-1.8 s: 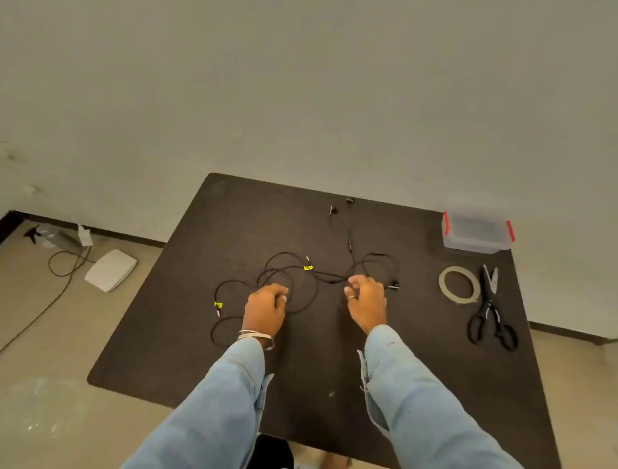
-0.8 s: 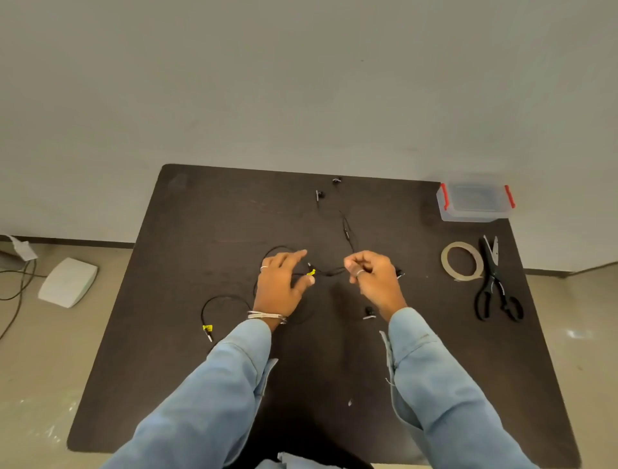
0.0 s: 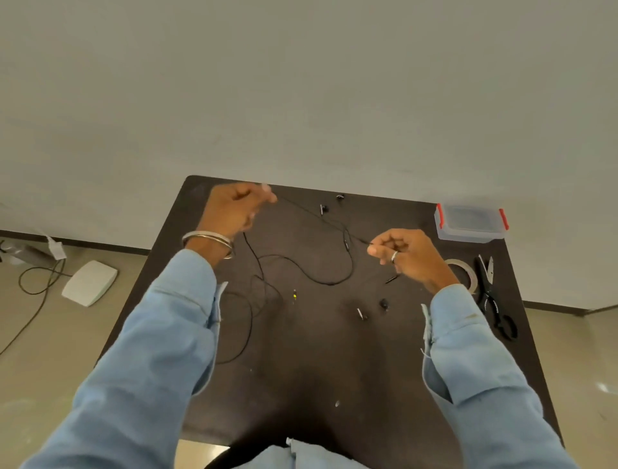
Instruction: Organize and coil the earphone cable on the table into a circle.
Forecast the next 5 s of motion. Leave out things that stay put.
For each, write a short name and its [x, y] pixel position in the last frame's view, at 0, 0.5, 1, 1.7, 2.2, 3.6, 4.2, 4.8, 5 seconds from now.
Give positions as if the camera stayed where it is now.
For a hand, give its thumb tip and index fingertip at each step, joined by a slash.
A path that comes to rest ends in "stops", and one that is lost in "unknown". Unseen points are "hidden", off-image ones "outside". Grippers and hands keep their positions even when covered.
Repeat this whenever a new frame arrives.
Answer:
black earphones with yellow tag: [314, 215] [299, 174] [333, 188] [347, 190] [317, 213] [298, 182] [337, 181] [346, 191] [327, 193]
left hand: [268, 184]/[274, 197] [247, 141]/[263, 154] [303, 171]/[314, 183] [264, 178]/[267, 197] [310, 196]/[309, 200] [242, 162]/[259, 177] [243, 211]/[246, 222] [234, 231]/[243, 240] [234, 222]/[245, 225]
right hand: [369, 247]/[371, 249] [392, 233]/[379, 245] [347, 232]/[353, 195] [466, 189]/[458, 182] [305, 229]/[308, 191] [380, 210]/[369, 207] [416, 155]/[391, 165] [367, 201]/[348, 212] [372, 197]/[353, 198]

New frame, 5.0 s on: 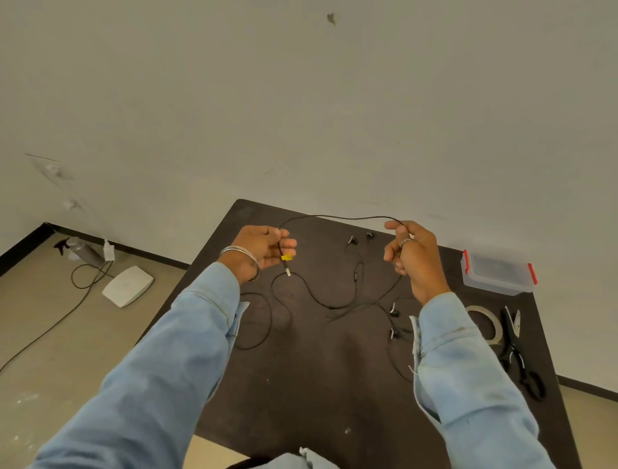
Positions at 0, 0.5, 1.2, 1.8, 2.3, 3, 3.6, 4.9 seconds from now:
black earphones with yellow tag: [362, 219] [341, 248] [341, 265] [345, 292] [324, 270] [337, 281] [346, 290] [357, 299]
left hand: [280, 234]/[288, 237] [308, 220]/[322, 233] [339, 249]/[357, 235] [333, 282]/[336, 246] [323, 237]/[352, 247] [339, 247]/[358, 250] [341, 269]/[338, 245] [360, 297]/[378, 289]
right hand: [402, 226]/[385, 225] [409, 303]/[408, 291] [354, 262]/[338, 269] [352, 301]/[349, 302] [383, 278]/[373, 283] [373, 285]/[364, 281] [365, 298]/[358, 300] [366, 269]/[366, 270]

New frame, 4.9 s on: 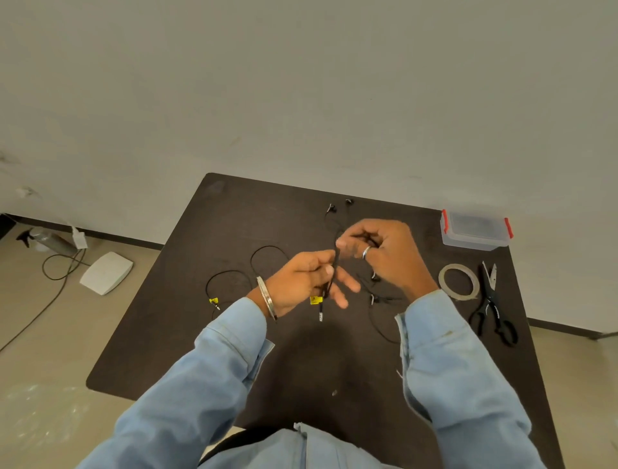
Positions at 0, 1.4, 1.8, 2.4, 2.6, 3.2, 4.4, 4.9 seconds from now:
black earphones with yellow tag: [332, 271] [331, 275] [300, 267] [322, 274] [318, 277] [297, 261] [309, 252] [311, 272]
left hand: [335, 268]/[353, 259] [335, 261]/[359, 261] [299, 244]/[304, 232] [327, 259]/[348, 257] [326, 258]/[344, 273] [296, 237]/[307, 230] [294, 225]/[324, 222] [316, 260]/[332, 263]
right hand: [339, 239]/[339, 241] [351, 246]/[346, 247] [317, 302]/[311, 300] [338, 247]/[339, 244] [350, 236]/[342, 235] [314, 289]/[303, 279] [328, 270]/[316, 271] [321, 276]/[320, 278]

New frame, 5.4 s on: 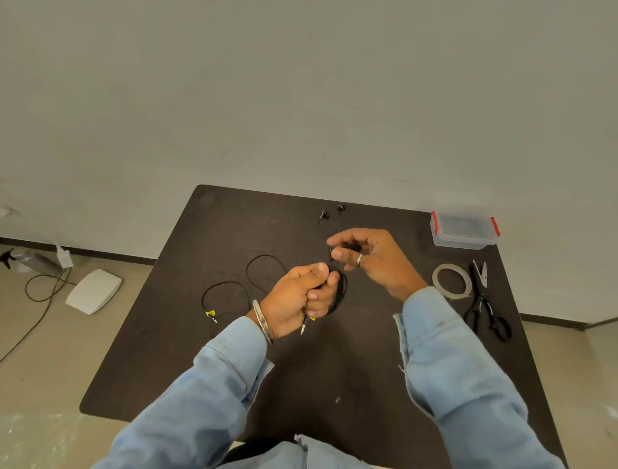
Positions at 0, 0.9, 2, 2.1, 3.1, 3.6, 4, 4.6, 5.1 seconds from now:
black earphones with yellow tag: [336, 287] [326, 298] [334, 297] [333, 298] [331, 313] [341, 322] [343, 332] [362, 334] [359, 339]
left hand: [329, 263]/[333, 283] [324, 279]/[332, 292] [322, 284]/[323, 280] [319, 283]/[322, 282] [321, 295]/[325, 303] [333, 305]/[336, 307] [332, 317]/[333, 317] [342, 338]/[338, 311] [346, 338]/[345, 331]
right hand: [332, 254]/[328, 244] [341, 292]/[323, 269] [343, 286]/[342, 264] [340, 290]/[338, 266] [351, 317]/[347, 304] [349, 330]/[353, 315] [359, 336]/[357, 324] [379, 341]/[375, 330] [374, 339]/[362, 324]

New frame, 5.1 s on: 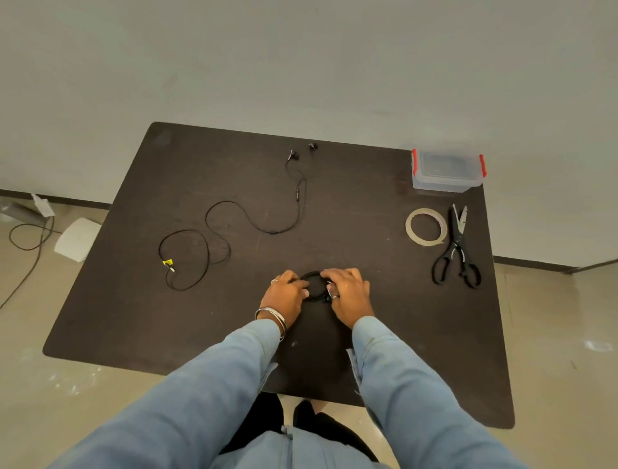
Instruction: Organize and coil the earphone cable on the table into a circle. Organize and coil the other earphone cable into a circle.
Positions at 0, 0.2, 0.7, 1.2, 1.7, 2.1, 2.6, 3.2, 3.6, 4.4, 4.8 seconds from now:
black earphones with yellow tag: [234, 203] [234, 203] [234, 203] [234, 203] [234, 203] [234, 203] [234, 203] [241, 204] [233, 213] [242, 161] [250, 156]
left hand: [305, 286]/[306, 279] [303, 288]/[304, 284] [302, 289]/[303, 279] [307, 285]/[302, 274] [302, 282]/[303, 281] [309, 286]/[306, 281] [272, 267]/[272, 263] [177, 222]/[180, 217] [194, 199]/[200, 208] [170, 141]/[174, 154] [206, 151]/[213, 162]
right hand: [333, 287]/[323, 272] [329, 292]/[327, 278] [349, 291]/[335, 279] [349, 287]/[329, 274] [329, 284]/[331, 273] [334, 290]/[331, 276] [310, 238]/[304, 235] [250, 223]/[251, 222] [203, 201]/[206, 191] [297, 185]/[292, 176] [247, 155]/[234, 162]

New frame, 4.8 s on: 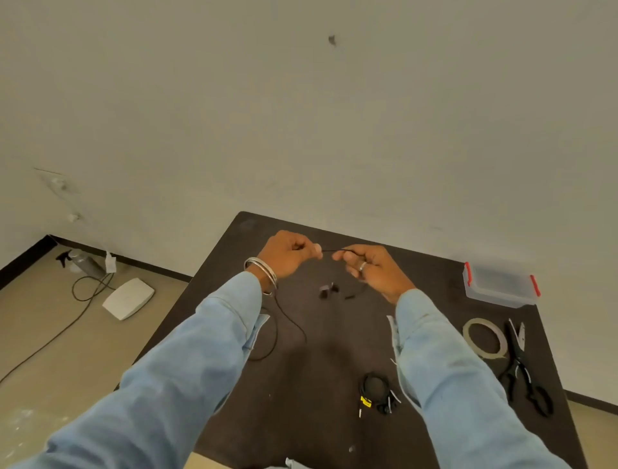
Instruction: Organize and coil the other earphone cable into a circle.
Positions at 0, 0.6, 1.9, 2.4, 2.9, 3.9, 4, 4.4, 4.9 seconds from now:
black earphones with yellow tag: [329, 250] [321, 245] [317, 256] [331, 231] [321, 262] [302, 288] [301, 287] [300, 292] [319, 283]
left hand: [319, 247]/[321, 255] [314, 236]/[314, 256] [297, 236]/[302, 254] [278, 250]/[290, 262] [282, 249]/[293, 252] [284, 268]/[279, 245] [283, 266]/[280, 243] [276, 265]/[277, 245] [315, 282]/[333, 267]
right hand: [347, 253]/[334, 257] [335, 238]/[326, 247] [309, 254]/[302, 244] [374, 237]/[365, 232] [313, 245]/[309, 247] [307, 287]/[305, 290] [308, 285]/[306, 288] [312, 297]/[307, 297] [321, 253]/[319, 254]

